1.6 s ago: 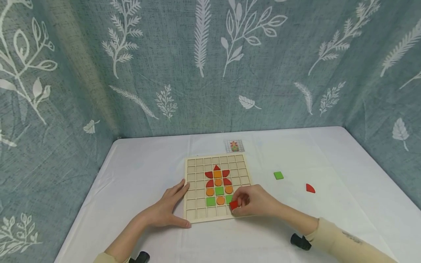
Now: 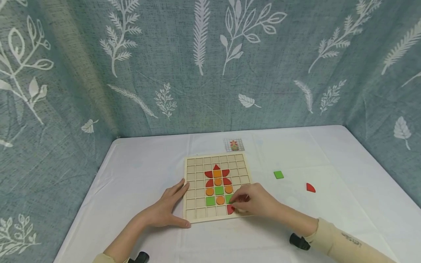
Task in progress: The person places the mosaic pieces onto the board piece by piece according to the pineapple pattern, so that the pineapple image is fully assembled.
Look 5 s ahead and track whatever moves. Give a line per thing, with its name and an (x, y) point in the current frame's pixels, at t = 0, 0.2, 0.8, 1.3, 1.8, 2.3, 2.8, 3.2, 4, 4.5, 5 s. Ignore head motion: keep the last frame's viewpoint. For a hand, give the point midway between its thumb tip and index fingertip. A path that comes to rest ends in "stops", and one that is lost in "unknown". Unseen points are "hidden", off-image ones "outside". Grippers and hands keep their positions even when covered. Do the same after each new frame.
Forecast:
green square tile: (278, 175) (278, 175) (278, 175) (278, 175) (279, 174) (275, 175) (253, 182) (229, 199) (222, 209) stops
right hand: (223, 203) (228, 196) (254, 177) (266, 171) (269, 173) (267, 174) (245, 182) (224, 197) (215, 207) (214, 205) (241, 186)

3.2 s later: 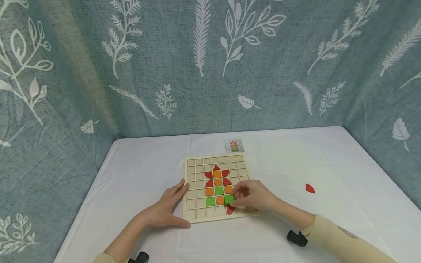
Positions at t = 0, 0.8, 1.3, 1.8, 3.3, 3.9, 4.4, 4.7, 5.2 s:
green square tile: (229, 199) (221, 209) stops
red quarter-circle tile: (310, 188) (310, 188) (310, 188) (310, 188) (283, 185) (278, 184) (269, 182) (257, 182) (234, 188)
right hand: (223, 198) (215, 207) (214, 206) (241, 187) (274, 184) (267, 184) (262, 183) (252, 182) (229, 188)

